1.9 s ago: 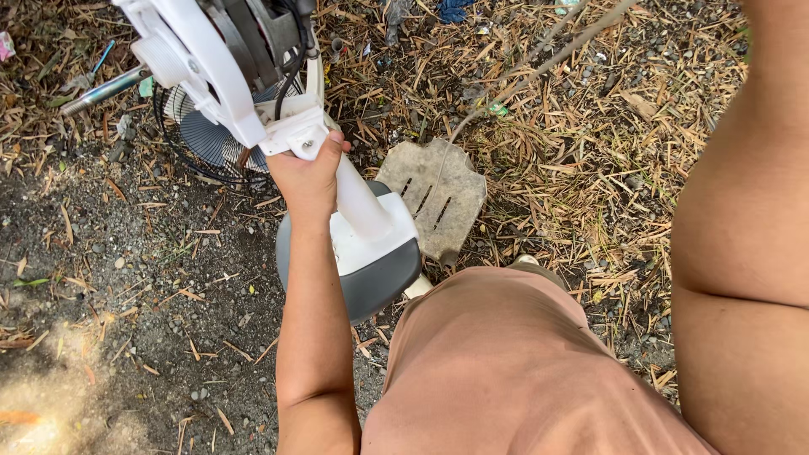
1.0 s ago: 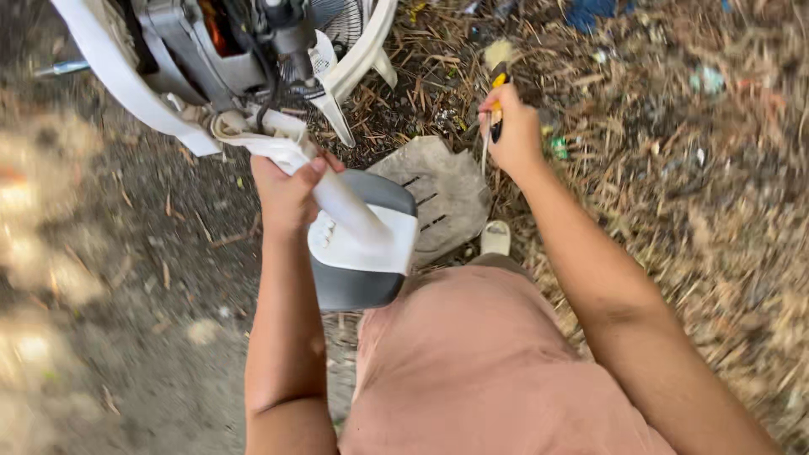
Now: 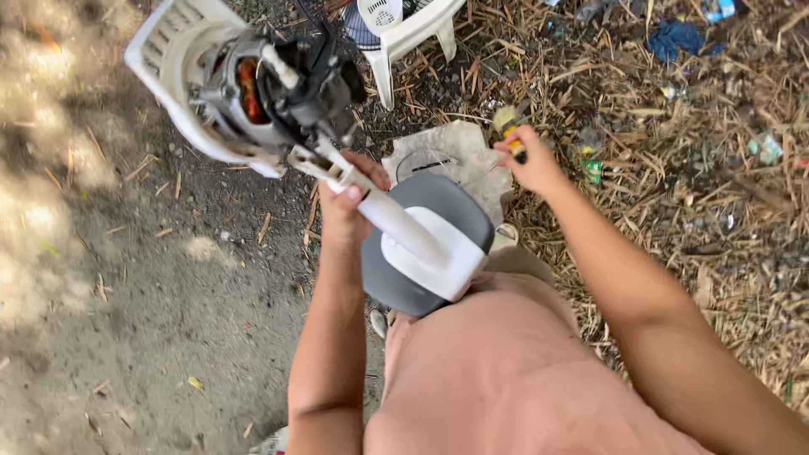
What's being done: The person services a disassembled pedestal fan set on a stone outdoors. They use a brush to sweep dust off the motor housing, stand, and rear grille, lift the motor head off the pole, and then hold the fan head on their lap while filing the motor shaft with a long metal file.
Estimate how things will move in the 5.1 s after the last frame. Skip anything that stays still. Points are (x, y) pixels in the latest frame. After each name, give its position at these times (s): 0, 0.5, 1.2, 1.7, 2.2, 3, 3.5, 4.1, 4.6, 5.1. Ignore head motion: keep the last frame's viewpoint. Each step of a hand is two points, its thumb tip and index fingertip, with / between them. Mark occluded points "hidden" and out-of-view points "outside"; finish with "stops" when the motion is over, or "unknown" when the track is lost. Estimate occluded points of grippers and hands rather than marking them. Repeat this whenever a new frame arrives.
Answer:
white fan body with exposed motor and grey base: (339, 174) (433, 112) (442, 86) (443, 95) (446, 93) (444, 78) (452, 47) (484, 57) (492, 59) (539, 40)
yellow-handled paintbrush: (511, 135) (600, 113) (514, 99) (497, 119) (486, 119) (543, 125) (518, 54) (521, 84) (519, 82) (499, 44)
left hand: (362, 191)/(366, 169) (471, 123)/(419, 84) (498, 84)/(423, 59) (490, 98)/(426, 79) (475, 78)/(427, 71) (484, 76)/(407, 51) (485, 38)/(426, 8) (417, 23)/outside (396, 8)/outside (446, 17)/outside
right hand: (494, 155)/(502, 141) (621, 135)/(598, 108) (538, 133)/(527, 104) (502, 154)/(497, 144) (494, 152)/(484, 141) (547, 147)/(540, 138) (501, 127)/(518, 63) (480, 137)/(501, 77) (489, 141)/(493, 60) (523, 131)/(507, 66)

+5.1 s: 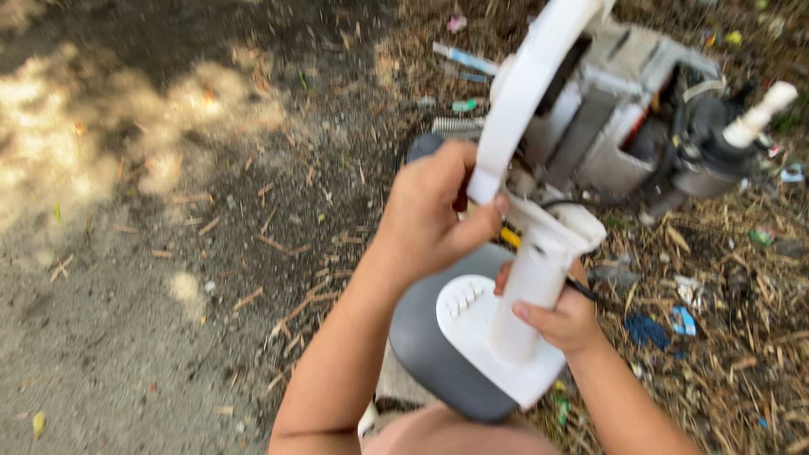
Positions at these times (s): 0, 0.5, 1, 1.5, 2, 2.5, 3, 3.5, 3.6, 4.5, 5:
white fan body with exposed motor and grey base: (546, 246) (551, 278) (528, 244) (525, 257) (520, 326) (484, 261) (472, 241) (482, 241) (482, 238) (476, 249) (431, 230)
yellow-handled paintbrush: (518, 243) (539, 281) (516, 259) (545, 288) (559, 350) (512, 306) (501, 264) (541, 285) (571, 298) (571, 302) (613, 300)
left hand: (498, 200)/(485, 171) (515, 252)/(505, 211) (490, 213)/(472, 186) (532, 282)/(491, 222) (545, 348)/(493, 249) (517, 288)/(484, 239) (501, 257)/(462, 229) (512, 260)/(471, 234) (515, 261)/(472, 233) (448, 262)/(475, 225) (453, 243)/(451, 219)
right hand: (515, 309)/(518, 260) (523, 332)/(506, 298) (505, 306)/(509, 253) (496, 310)/(520, 252) (492, 350)/(498, 314) (490, 315)/(505, 277) (529, 316)/(518, 286) (538, 310)/(523, 283) (550, 314)/(537, 286) (576, 333)/(558, 310) (610, 315)/(607, 303)

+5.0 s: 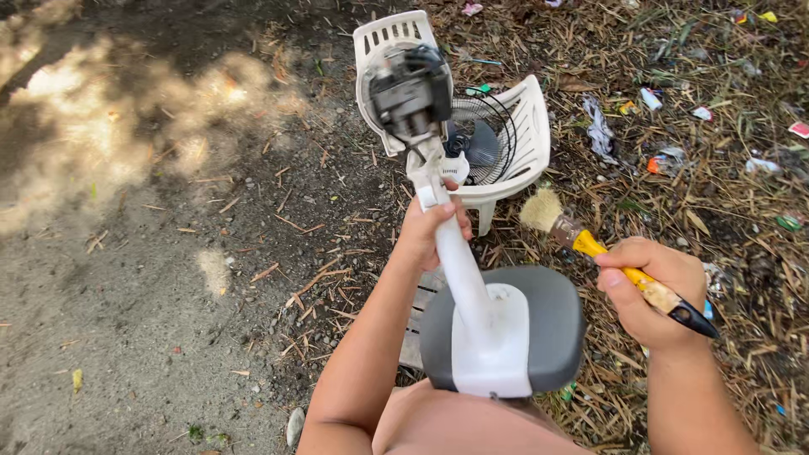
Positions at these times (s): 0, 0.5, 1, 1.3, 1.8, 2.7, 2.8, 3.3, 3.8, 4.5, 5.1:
white fan body with exposed motor and grey base: (432, 196) (424, 195) (438, 193) (446, 195) (453, 192) (439, 193) (437, 193) (432, 192) (443, 177) (454, 184) (467, 187)
yellow-handled paintbrush: (607, 259) (569, 200) (522, 159) (561, 119) (557, 137) (554, 138) (564, 144) (517, 112) (534, 98) (585, 122) (535, 156)
left hand: (453, 207)/(453, 188) (433, 220)/(449, 195) (453, 224)/(462, 200) (459, 225)/(469, 201) (465, 226)/(475, 199) (450, 224)/(461, 202) (447, 223)/(457, 202) (442, 222)/(452, 203) (422, 160)/(466, 142) (468, 153)/(442, 126) (488, 156)/(444, 120)
right hand: (603, 273)/(600, 262) (560, 215)/(566, 200) (504, 160)/(502, 141) (525, 106)/(524, 93) (520, 112)/(518, 104) (526, 128)/(521, 117) (541, 135)/(539, 127) (477, 112)/(513, 92) (491, 100)/(527, 75) (547, 119)/(569, 95) (516, 160)/(521, 149)

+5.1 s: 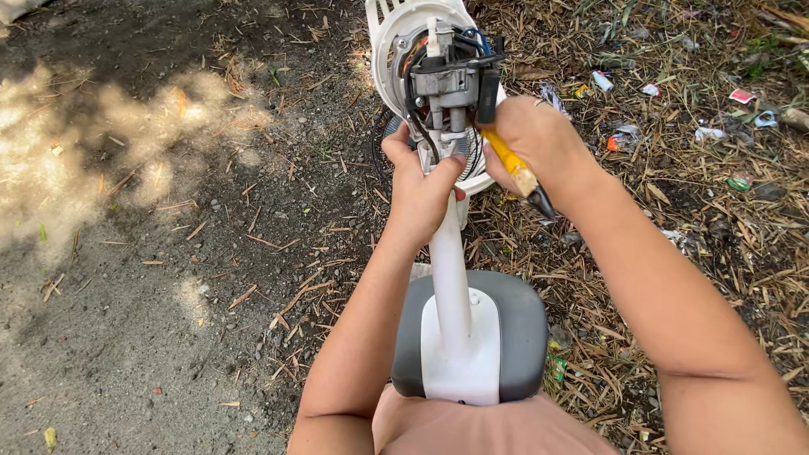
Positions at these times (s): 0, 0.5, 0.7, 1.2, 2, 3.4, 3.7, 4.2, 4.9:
white fan body with exposed motor and grey base: (441, 190) (439, 192) (442, 193) (436, 200) (424, 202) (421, 193) (425, 195) (440, 191) (434, 186)
yellow-handled paintbrush: (503, 152) (511, 182) (500, 166) (496, 153) (493, 167) (544, 163) (517, 120) (533, 34) (533, 98)
left hand: (458, 157)/(410, 125) (455, 159)/(409, 129) (456, 163)/(411, 130) (451, 174)/(405, 135) (435, 169)/(398, 141) (435, 168)/(404, 146) (436, 171)/(404, 147) (453, 169)/(423, 136) (447, 161)/(417, 137)
right hand: (486, 157)/(490, 146) (501, 181)/(494, 166) (479, 159)/(475, 144) (473, 150)/(474, 141) (479, 171)/(469, 157) (526, 162)/(520, 149) (505, 118)/(521, 91) (512, 30)/(512, 18) (523, 102)/(517, 77)

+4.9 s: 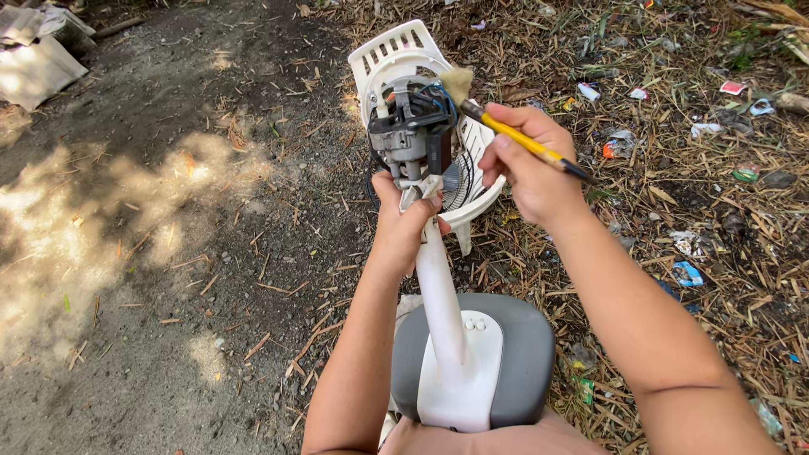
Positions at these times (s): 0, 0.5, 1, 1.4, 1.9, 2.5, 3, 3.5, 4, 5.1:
yellow-handled paintbrush: (508, 129) (633, 40) (484, 160) (493, 125) (501, 134) (488, 162) (514, 222) (502, 134) (472, 198) hidden
left hand: (435, 197)/(404, 176) (437, 199)/(408, 177) (432, 202)/(401, 179) (443, 205)/(411, 179) (437, 204)/(404, 171) (433, 201)/(395, 165) (419, 201)/(390, 188) (433, 204)/(402, 184) (435, 200)/(401, 171) (451, 207)/(415, 171)
right hand: (499, 134)/(490, 111) (677, 36)/(626, 29) (476, 170)/(480, 152) (480, 137)/(486, 124) (483, 132)/(487, 125) (471, 166)/(483, 159) (506, 235)/(504, 213) (492, 173)/(487, 164) (470, 218)/(465, 209) (454, 226)/(464, 197)

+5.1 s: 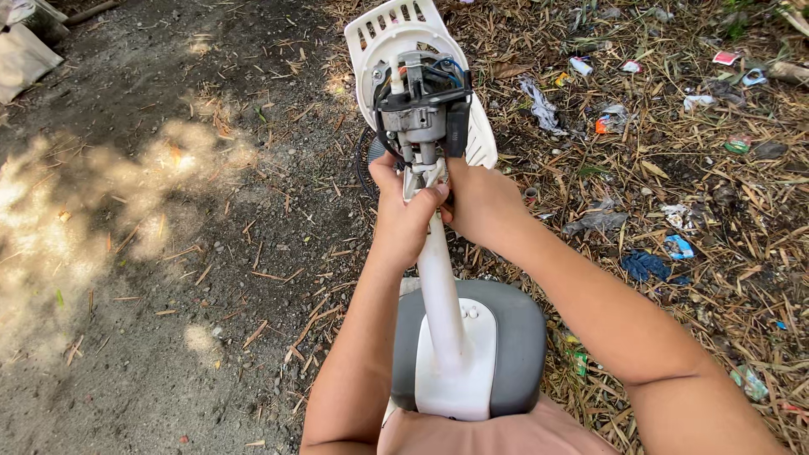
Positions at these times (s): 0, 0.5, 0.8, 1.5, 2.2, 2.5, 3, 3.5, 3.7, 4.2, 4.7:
white fan body with exposed motor and grey base: (430, 209) (428, 208) (432, 208) (434, 209) (439, 209) (438, 210) (426, 210) (431, 207) (431, 204) (429, 206) (422, 261)
yellow-handled paintbrush: hidden (478, 224) (457, 212) (458, 171) (472, 174) (476, 190) (529, 222) (562, 172) (583, 113) (507, 190) (548, 221)
left hand: (440, 186)/(404, 152) (436, 185)/(404, 159) (442, 179)/(403, 147) (446, 182)/(404, 146) (454, 184)/(407, 146) (449, 181)/(405, 148) (434, 183)/(400, 153) (441, 181)/(405, 148) (440, 181)/(403, 148) (438, 186)/(405, 156) (430, 251)/(433, 231)
right hand: (446, 206)/(454, 176) (466, 228)/(451, 169) (454, 216)/(455, 160) (462, 189)/(479, 181) (483, 184)/(481, 158) (494, 196)/(474, 170) (532, 203)/(531, 193) (567, 150)/(550, 145) (575, 159)/(569, 124) (518, 208)/(512, 187) (556, 232)/(545, 215)

